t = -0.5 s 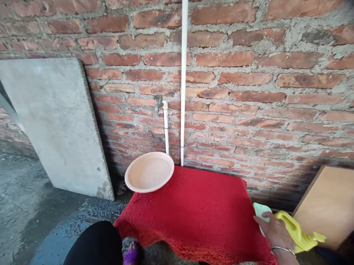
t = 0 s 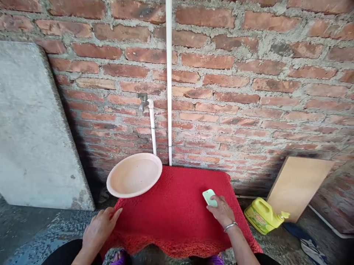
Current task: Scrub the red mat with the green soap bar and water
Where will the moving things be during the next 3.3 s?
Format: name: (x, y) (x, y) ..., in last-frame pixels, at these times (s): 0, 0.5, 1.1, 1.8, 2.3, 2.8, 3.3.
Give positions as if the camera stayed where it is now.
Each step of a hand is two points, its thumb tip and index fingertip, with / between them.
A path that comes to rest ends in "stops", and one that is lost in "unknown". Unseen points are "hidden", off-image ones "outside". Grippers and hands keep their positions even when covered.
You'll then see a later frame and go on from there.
light green soap bar: (210, 198) (220, 206) (254, 230) (200, 228) (168, 221) (196, 219) (175, 212)
left hand: (119, 209)/(116, 213) (124, 209)/(120, 205) stops
right hand: (210, 206)/(211, 201) (209, 214)/(210, 210) (246, 228)/(250, 228) (201, 240)/(201, 232) (167, 234)/(168, 226) (192, 227)/(195, 222) (173, 223)/(175, 217)

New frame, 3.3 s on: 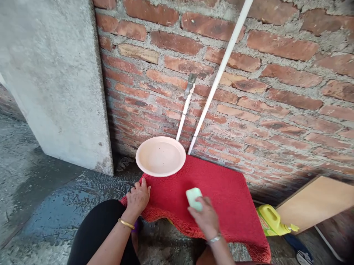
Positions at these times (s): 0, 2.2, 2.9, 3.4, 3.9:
light green soap bar: (195, 199) (228, 194) (224, 183) (209, 182) (182, 174)
left hand: (147, 186)/(143, 180) (173, 171)/(170, 156) stops
right hand: (193, 209)/(194, 204) (224, 194)/(227, 194) (220, 184)/(223, 184) (205, 178)/(208, 180) (180, 171)/(181, 171)

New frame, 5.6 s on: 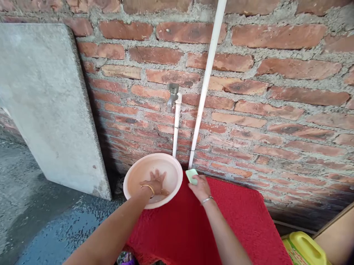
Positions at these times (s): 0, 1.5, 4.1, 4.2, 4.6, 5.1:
light green soap bar: (192, 177) (223, 192) (266, 228) (243, 220) (184, 215) (305, 263)
right hand: (190, 185)/(191, 179) (221, 202)/(223, 196) (260, 232)/(265, 230) (238, 227)/(242, 224) (181, 232)/(183, 219) (293, 263)/(300, 264)

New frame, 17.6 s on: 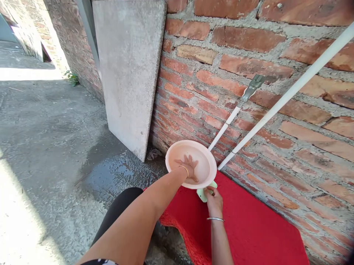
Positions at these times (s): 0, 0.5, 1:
light green soap bar: (206, 192) (210, 193) (212, 198)
right hand: (205, 188)/(206, 188) (208, 193)/(209, 194) (205, 200)/(212, 196)

